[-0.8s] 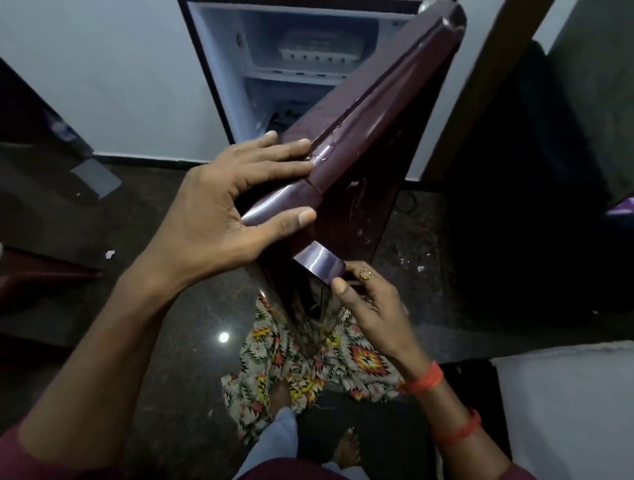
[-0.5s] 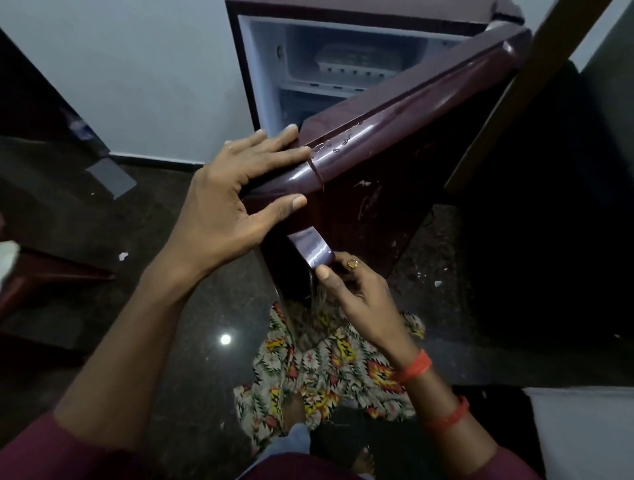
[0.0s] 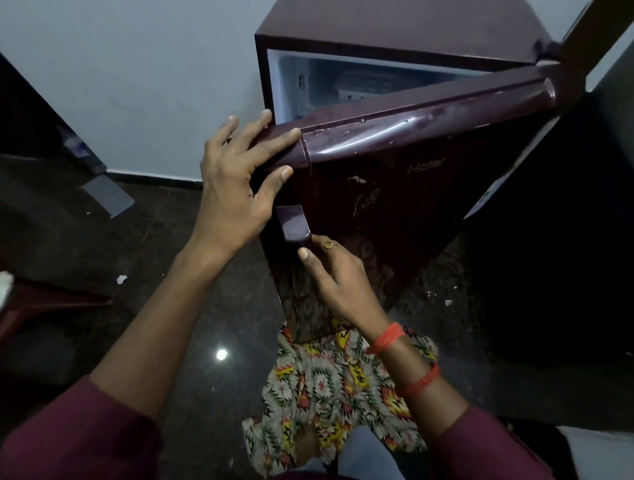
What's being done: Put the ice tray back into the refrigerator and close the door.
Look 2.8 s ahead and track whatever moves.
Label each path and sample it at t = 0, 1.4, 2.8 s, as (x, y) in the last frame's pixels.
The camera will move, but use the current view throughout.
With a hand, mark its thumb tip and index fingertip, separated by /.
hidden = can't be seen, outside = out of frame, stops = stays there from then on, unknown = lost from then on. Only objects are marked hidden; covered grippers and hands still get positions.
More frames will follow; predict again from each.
maroon refrigerator door: (396, 198) (388, 128) (431, 118)
left hand: (286, 169)/(287, 127) (269, 71)/(269, 47) (289, 87)/(286, 46)
right hand: (303, 249)/(304, 237) (280, 148)/(279, 141) (367, 82)/(373, 42)

